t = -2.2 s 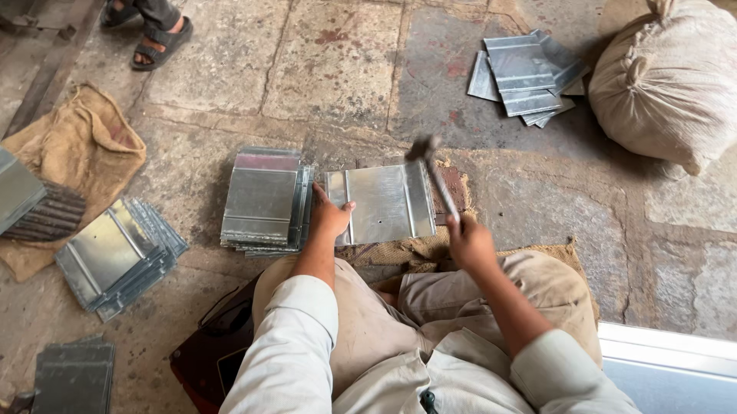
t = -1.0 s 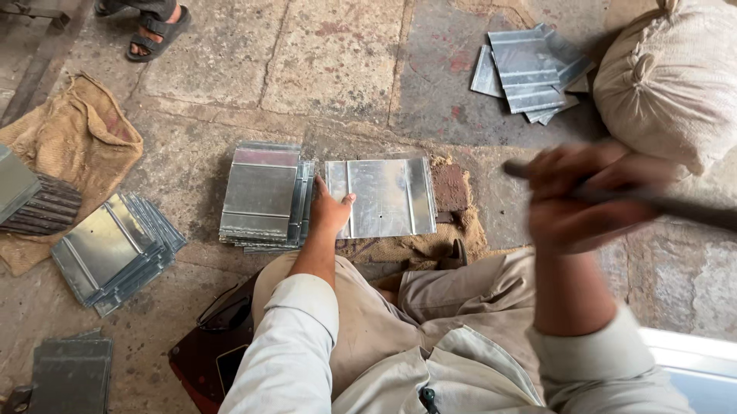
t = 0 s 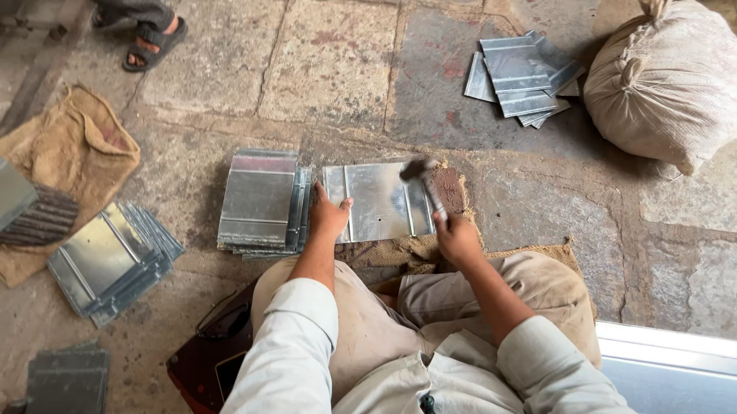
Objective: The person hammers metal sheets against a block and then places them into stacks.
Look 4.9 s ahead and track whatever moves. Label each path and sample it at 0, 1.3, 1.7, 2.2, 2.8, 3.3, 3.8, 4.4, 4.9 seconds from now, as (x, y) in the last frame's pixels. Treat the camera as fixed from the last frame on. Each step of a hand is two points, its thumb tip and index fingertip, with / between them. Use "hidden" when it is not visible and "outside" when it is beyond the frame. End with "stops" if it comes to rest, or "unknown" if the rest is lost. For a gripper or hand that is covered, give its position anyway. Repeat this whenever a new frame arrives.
ball-peen hammer: (432, 192) (509, 210) (674, 150) (449, 169) (420, 210) (611, 254) (614, 116) (438, 178) (454, 212)
left hand: (351, 198)/(312, 179) (352, 197)/(316, 179) (348, 198)/(312, 180) (343, 199)/(316, 187) (336, 197)/(316, 192) (336, 195)/(315, 191) stops
right hand: (432, 210)/(436, 225) (474, 219)/(469, 223) (573, 182)/(549, 184) (459, 204)/(459, 220) (434, 225)/(439, 238) (509, 236)/(496, 214) (544, 184)/(527, 190) (446, 212)/(453, 225) (456, 237)/(454, 241)

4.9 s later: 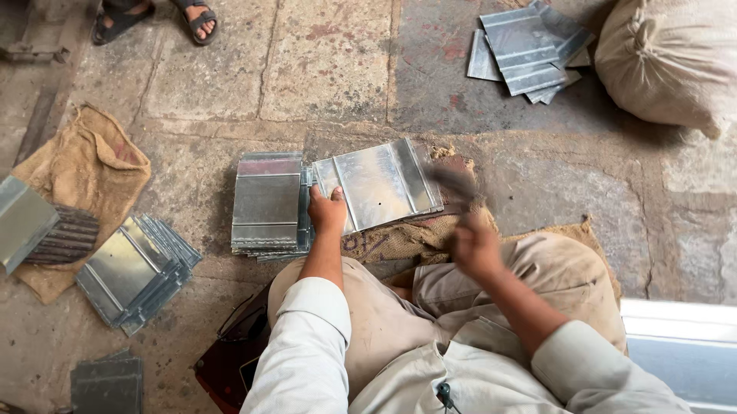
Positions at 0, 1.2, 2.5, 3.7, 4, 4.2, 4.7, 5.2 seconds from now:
ball-peen hammer: (461, 201) (674, 230) (459, 206) (422, 182) (494, 156) (551, 140) (458, 150) (435, 175)
ribbed metal sheet with a small hole: (375, 186) (369, 186) (365, 189) (373, 187) (372, 192) (370, 196) stops
right hand: (464, 227)/(462, 231) (576, 231)/(567, 203) (461, 237)/(465, 239) (438, 199)/(446, 201) (483, 191)/(482, 203) (515, 174)/(512, 181) (458, 184)/(463, 190) (440, 187)/(447, 187)

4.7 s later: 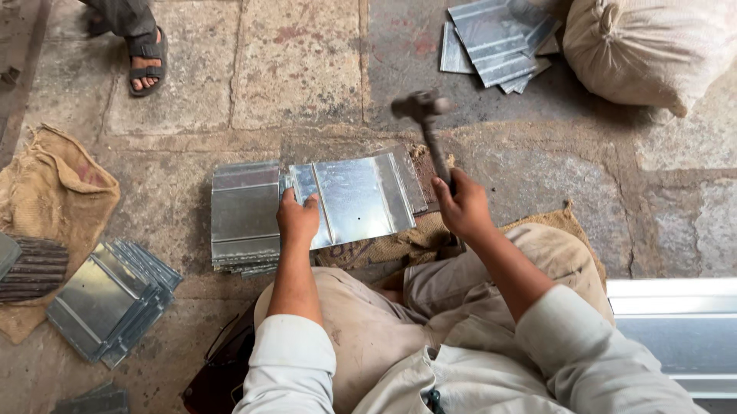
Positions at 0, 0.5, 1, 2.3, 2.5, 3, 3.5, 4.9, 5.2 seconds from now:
ball-peen hammer: (433, 144) (413, 170) (417, 171) (425, 172) (421, 172) (418, 172) (424, 169) (420, 200) (433, 187)
right hand: (436, 179)/(442, 184) (419, 183)/(426, 182) (421, 183)/(426, 179) (426, 193)/(427, 185) (428, 190)/(432, 177) (428, 194)/(431, 184) (433, 193)/(436, 179) (427, 215)/(432, 198) (434, 210)/(435, 192)

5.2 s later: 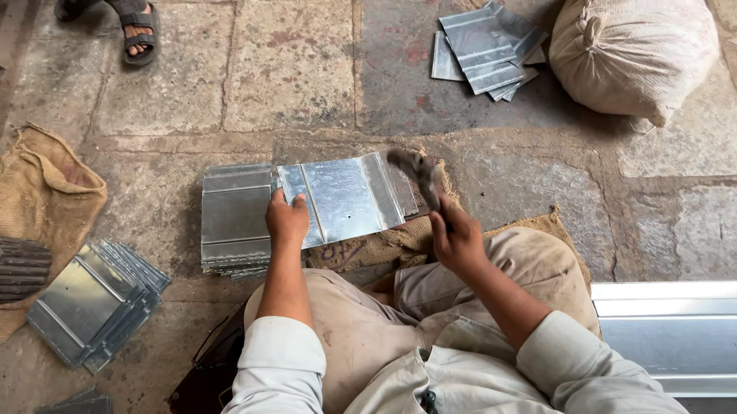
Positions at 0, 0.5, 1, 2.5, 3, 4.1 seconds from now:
ball-peen hammer: (430, 192) (416, 194) (416, 213) (442, 220) stops
ribbed metal sheet with a small hole: (341, 199) (331, 199) (338, 201) (363, 190) (359, 194) (356, 216)
left hand: (300, 195)/(290, 190) (291, 196)/(272, 192) (295, 200)/(278, 195) (332, 215)/(306, 213) (330, 221)/(323, 228) (282, 187)/(240, 180)
right hand: (430, 215)/(431, 197) (428, 217)/(431, 200) (426, 230)/(430, 221) (430, 225)/(437, 233) (430, 229)/(438, 236) (420, 231)/(431, 239)

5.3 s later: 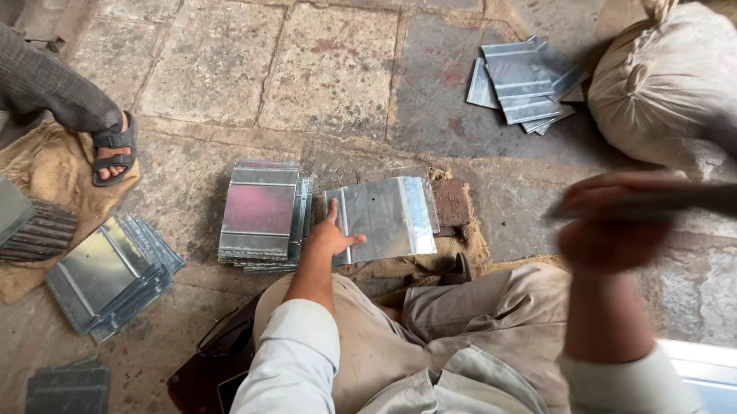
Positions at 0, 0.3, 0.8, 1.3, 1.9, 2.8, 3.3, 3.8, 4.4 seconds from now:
ball-peen hammer: (685, 198) (654, 233) (624, 104) (441, 153) (425, 203) (473, 104) (425, 205) (629, 206) (685, 175)
right hand: (567, 178)/(568, 166) (525, 179)/(528, 162) (545, 142)/(540, 147) (440, 189)/(445, 190) (440, 212)/(443, 220) (483, 161)/(481, 160) (442, 222)/(444, 219) (535, 218)/(524, 205) (596, 201)/(590, 170)

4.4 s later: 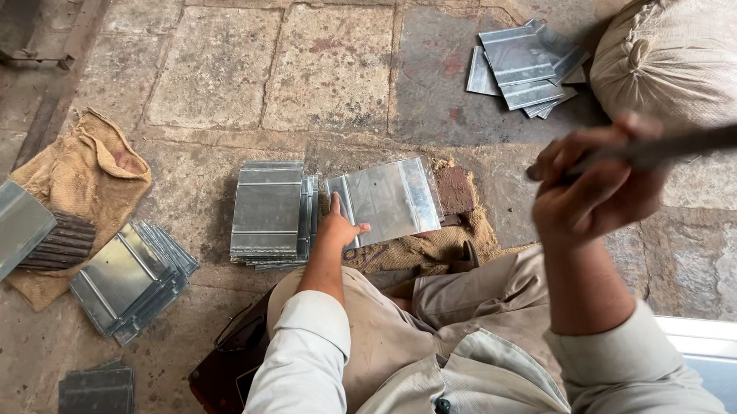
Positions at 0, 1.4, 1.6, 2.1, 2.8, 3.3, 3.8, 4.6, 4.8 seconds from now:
ball-peen hammer: (679, 146) (635, 127) (485, 176) (637, 59) (631, 115) (448, 135) (422, 197) (431, 175) (609, 92)
right hand: (594, 176)/(587, 147) (566, 173)/(567, 137) (467, 185)/(452, 180) (561, 108)/(526, 115) (566, 158)/(534, 149) (458, 170)/(459, 188) (442, 203)/(448, 210) (437, 186)/(442, 209) (574, 137)/(543, 143)

